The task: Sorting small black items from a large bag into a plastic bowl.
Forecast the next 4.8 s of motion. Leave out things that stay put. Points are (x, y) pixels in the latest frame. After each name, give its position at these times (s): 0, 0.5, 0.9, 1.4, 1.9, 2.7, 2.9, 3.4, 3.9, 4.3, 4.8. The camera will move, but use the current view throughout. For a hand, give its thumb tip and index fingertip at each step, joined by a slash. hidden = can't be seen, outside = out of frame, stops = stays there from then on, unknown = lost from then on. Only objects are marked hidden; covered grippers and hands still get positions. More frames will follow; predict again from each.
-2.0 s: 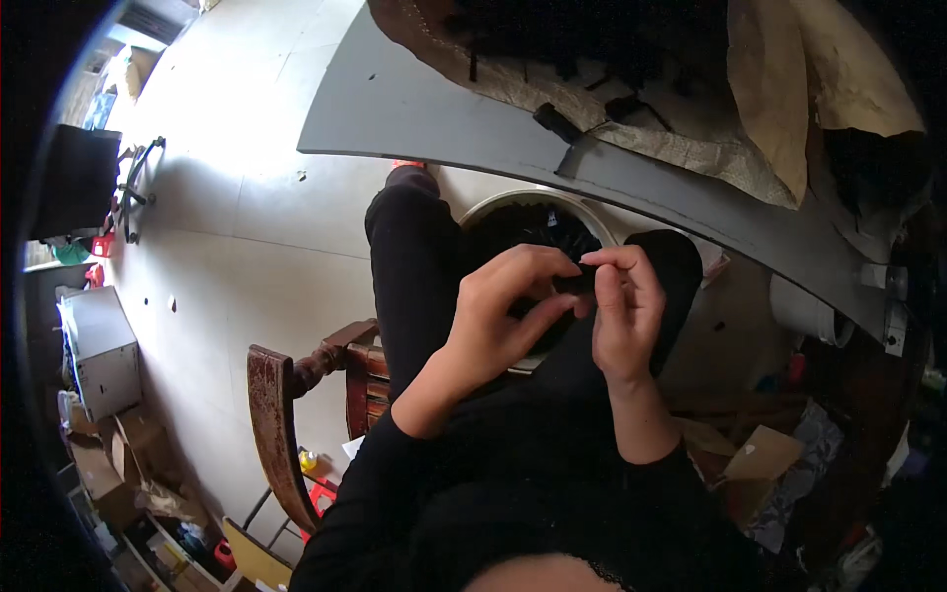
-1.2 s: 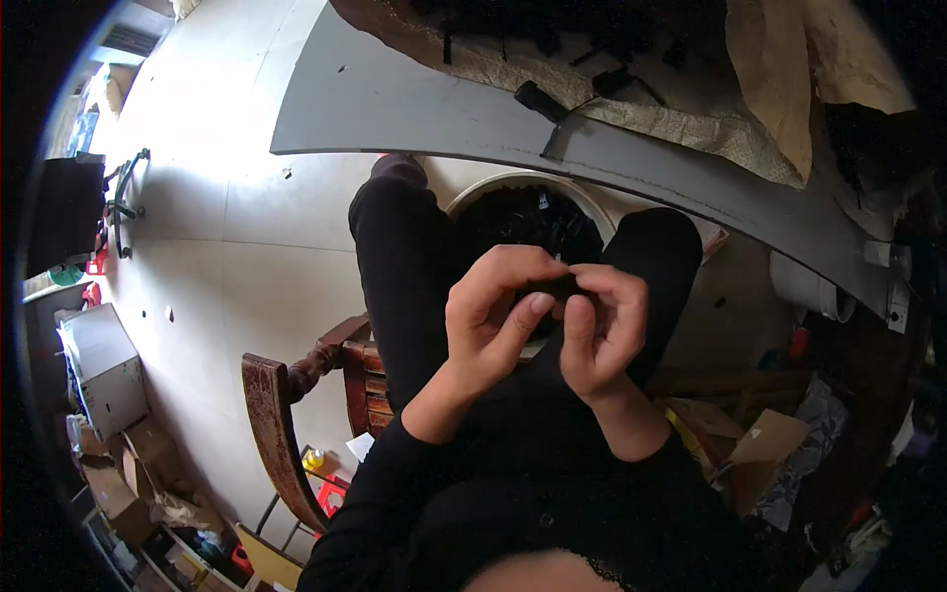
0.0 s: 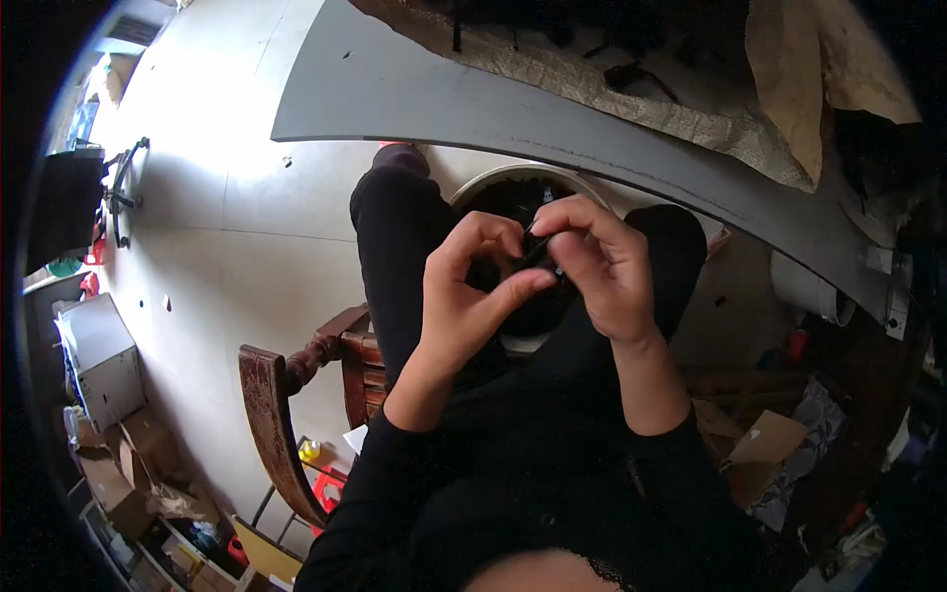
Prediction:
small black fabric piece with strap: (531, 253) (544, 253) (556, 264) (584, 289) (573, 270) hidden hidden hidden hidden hidden hidden
small black fabric piece with strap: (621, 75) (621, 75) (621, 75) (621, 75) (621, 75) (622, 98) (641, 105) (548, 262) (543, 270) (533, 274) (563, 279)
left hand: (555, 283)/(519, 256) (545, 264)/(535, 244) (555, 277)/(545, 257) (567, 336)/(578, 258) (567, 286)/(569, 258) (499, 255)/(501, 288) (498, 257)/(490, 273) (531, 274)/(534, 246) (553, 279)/(550, 260) (545, 283)/(547, 242) (549, 291)/(527, 285)
right hand: (547, 245)/(542, 224) (561, 265)/(566, 249) (564, 272)/(569, 264) (601, 244)/(575, 250) (591, 270)/(590, 251) (635, 85)/(623, 66) (663, 106)/(642, 78) (622, 236)/(562, 248) (557, 254)/(549, 280) (544, 265)/(556, 258) (587, 253)/(559, 260)

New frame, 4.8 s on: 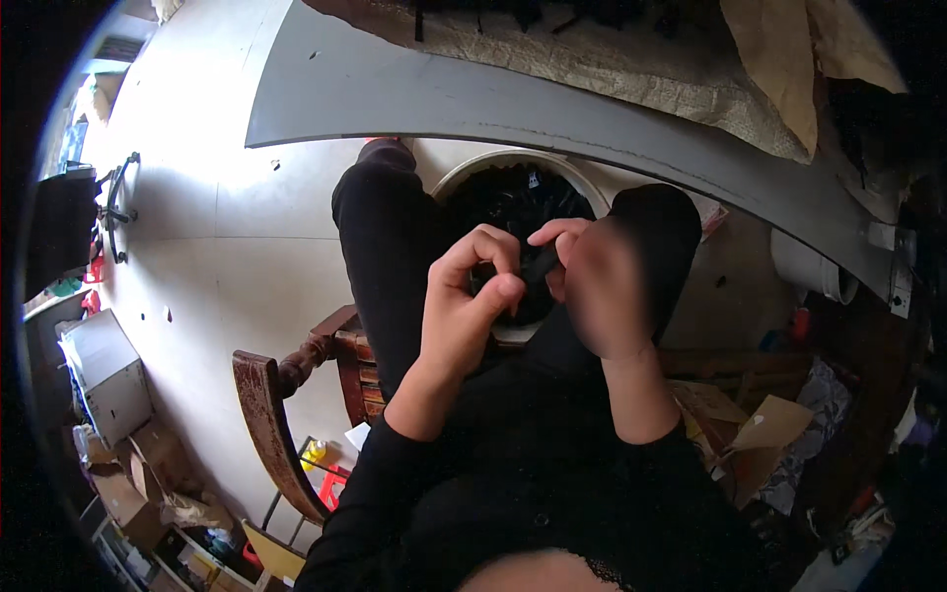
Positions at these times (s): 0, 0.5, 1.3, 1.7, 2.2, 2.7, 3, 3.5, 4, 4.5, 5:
small black fabric piece with strap: hidden hidden hidden (560, 205) (541, 255) (530, 257) (526, 256) (543, 260) (531, 269) (537, 261) (454, 270)
left hand: (527, 280)/(506, 274) (540, 269)/(528, 260) (527, 270)/(526, 217) (547, 248)/(527, 192) (537, 267)/(537, 233) (523, 259)/(529, 252) (510, 249)/(513, 240) (523, 279)/(490, 244) (540, 282)/(520, 256) (531, 264)/(514, 248) (455, 242)/(460, 238)
right hand: (567, 237)/(539, 246) (553, 260)/(535, 245) (663, 9)/outside (594, 145)/(583, 148) (566, 225)/(530, 223) (537, 252)/(538, 229) (534, 259)/(541, 235) (573, 241)/(553, 236) (555, 275)/(536, 244) (546, 266)/(531, 236) (621, 14)/outside

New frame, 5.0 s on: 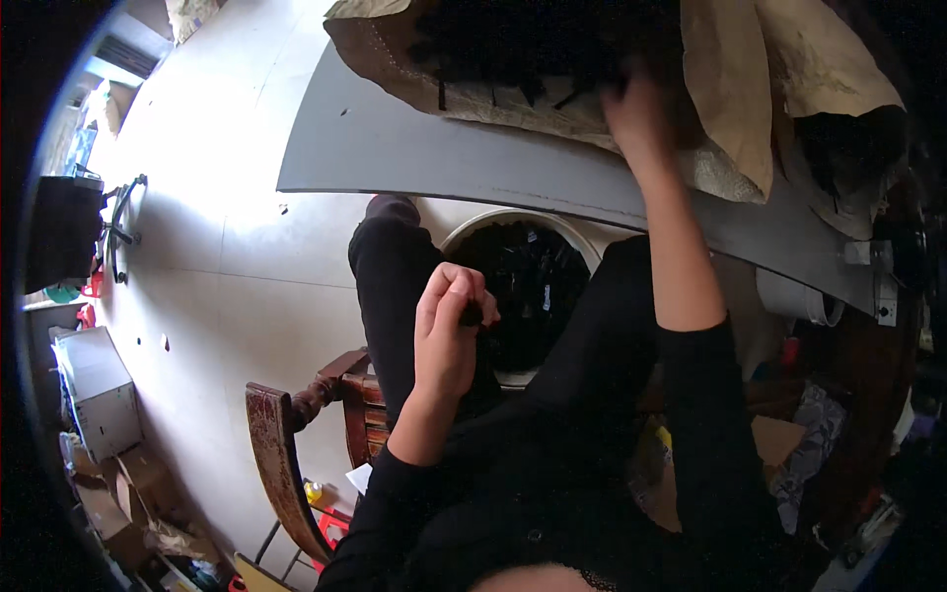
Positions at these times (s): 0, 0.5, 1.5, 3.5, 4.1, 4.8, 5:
small black fabric piece with strap: hidden (542, 275) (557, 306) hidden hidden hidden hidden
small black fabric piece with strap: hidden hidden hidden hidden (543, 297) (544, 301) (568, 280)
left hand: (471, 290)/(476, 286) (532, 294)/(505, 271) (559, 325)/(551, 305) (521, 286)/(523, 273) (542, 309)/(543, 279) (546, 313)/(537, 260) (536, 313)/(500, 270)
right hand: (610, 82)/(630, 61) (576, 245)/(555, 254) (572, 307)/(571, 299) (637, 109)/(648, 110) (567, 271)/(541, 307) (538, 296)/(553, 291) (581, 272)/(562, 274)

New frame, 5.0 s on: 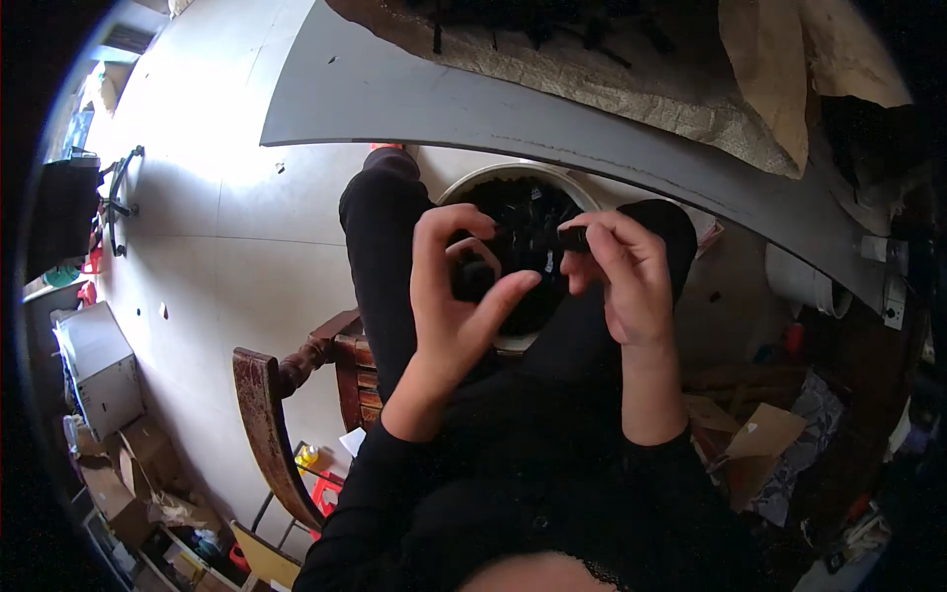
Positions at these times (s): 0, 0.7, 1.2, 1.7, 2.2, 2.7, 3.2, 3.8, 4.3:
small black fabric piece with strap: (570, 240) (528, 271) (545, 253) hidden hidden hidden hidden hidden hidden
small black fabric piece with strap: hidden hidden hidden (632, 90) (549, 264) (551, 265) (561, 285) (567, 279) hidden
left hand: (533, 275)/(493, 226) (556, 276)/(534, 262) (545, 273)/(534, 240) (480, 241)/(467, 203) (557, 296)/(537, 260) (559, 277)/(548, 257) (566, 303)/(561, 271) (565, 298)/(566, 265) (527, 278)/(531, 273)
right hand: (584, 231)/(564, 233) (559, 274)/(547, 249) (618, 133)/(628, 108) (661, 108)/(644, 97) (565, 263)/(553, 251) (571, 267)/(573, 257) (586, 269)/(582, 268) (593, 268)/(585, 261) (620, 83)/(624, 78)

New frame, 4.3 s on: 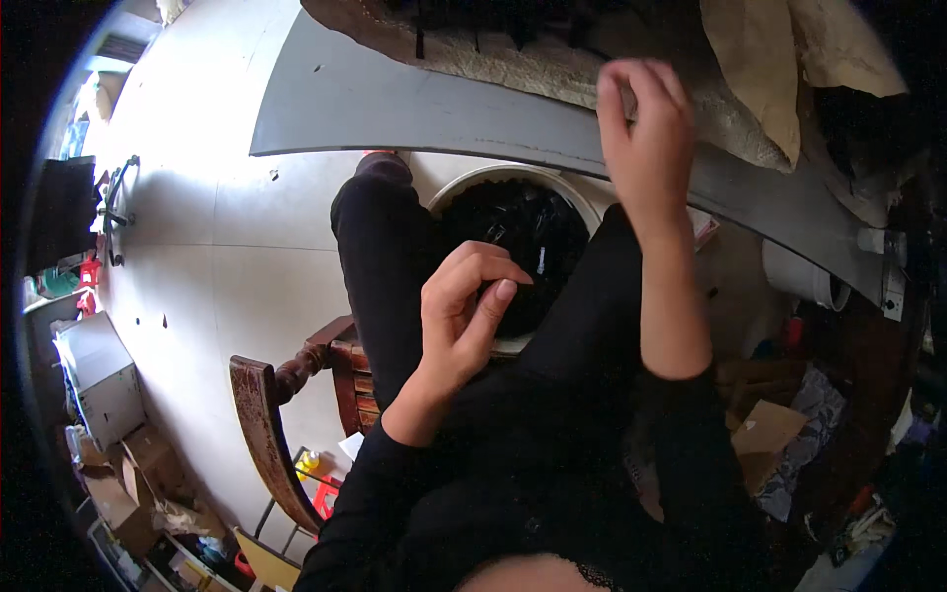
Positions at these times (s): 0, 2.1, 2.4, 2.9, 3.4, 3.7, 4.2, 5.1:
small black fabric piece with strap: hidden (542, 274) (544, 268) (517, 257) (448, 287) hidden hidden hidden
small black fabric piece with strap: hidden hidden hidden hidden hidden (544, 224) (539, 266) (521, 253)
left hand: (516, 283)/(520, 277) (544, 297)/(521, 274) (546, 281)/(534, 259) (516, 257)/(514, 246) (435, 241)/(455, 260) (509, 258)/(497, 195) (547, 274)/(544, 251) (529, 265)/(526, 234)
right hand: (607, 83)/(612, 77) (571, 253)/(549, 245) (565, 267)/(550, 247) (557, 227)/(544, 199) (657, 33)/outside (569, 223)/(560, 207) (577, 221)/(556, 223) (549, 236)/(555, 234)

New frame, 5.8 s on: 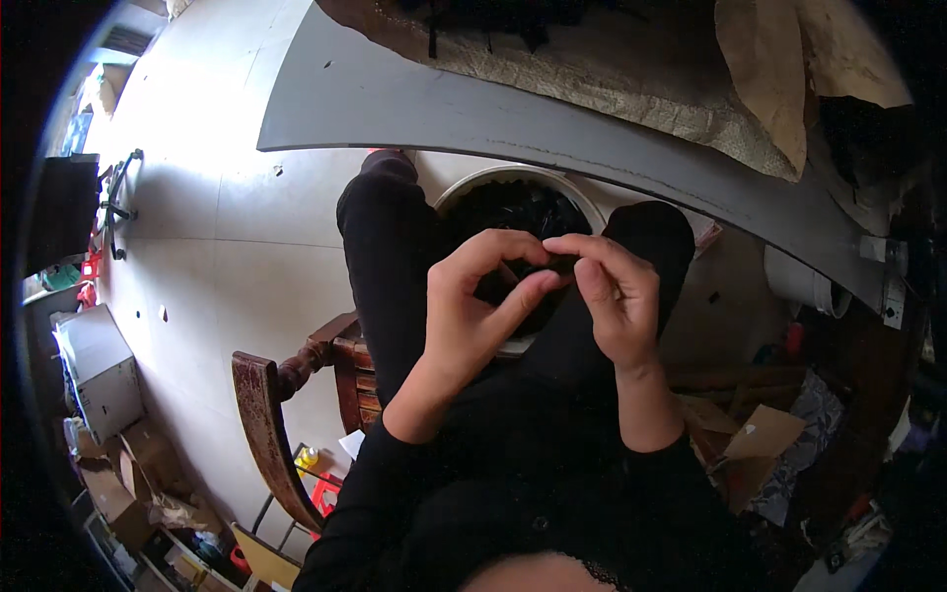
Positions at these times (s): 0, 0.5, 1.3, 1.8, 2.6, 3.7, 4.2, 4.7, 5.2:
small black fabric piece with strap: hidden hidden (564, 88) (542, 260) (535, 265) hidden hidden hidden hidden
left hand: (555, 284)/(539, 258) (556, 283)/(546, 274) (516, 225)/(511, 171) (558, 277)/(550, 230) (533, 279)/(542, 251) (536, 297)/(540, 258) (535, 284)/(542, 247) (535, 288)/(542, 252) (538, 298)/(544, 258)
right hand: (570, 263)/(554, 244) (568, 281)/(564, 259) (609, 122)/(619, 132) (573, 233)/(545, 254) (530, 266)/(556, 250) (534, 269)/(546, 272) (531, 263)/(544, 263) (532, 270)/(546, 268) (534, 274)/(545, 272)

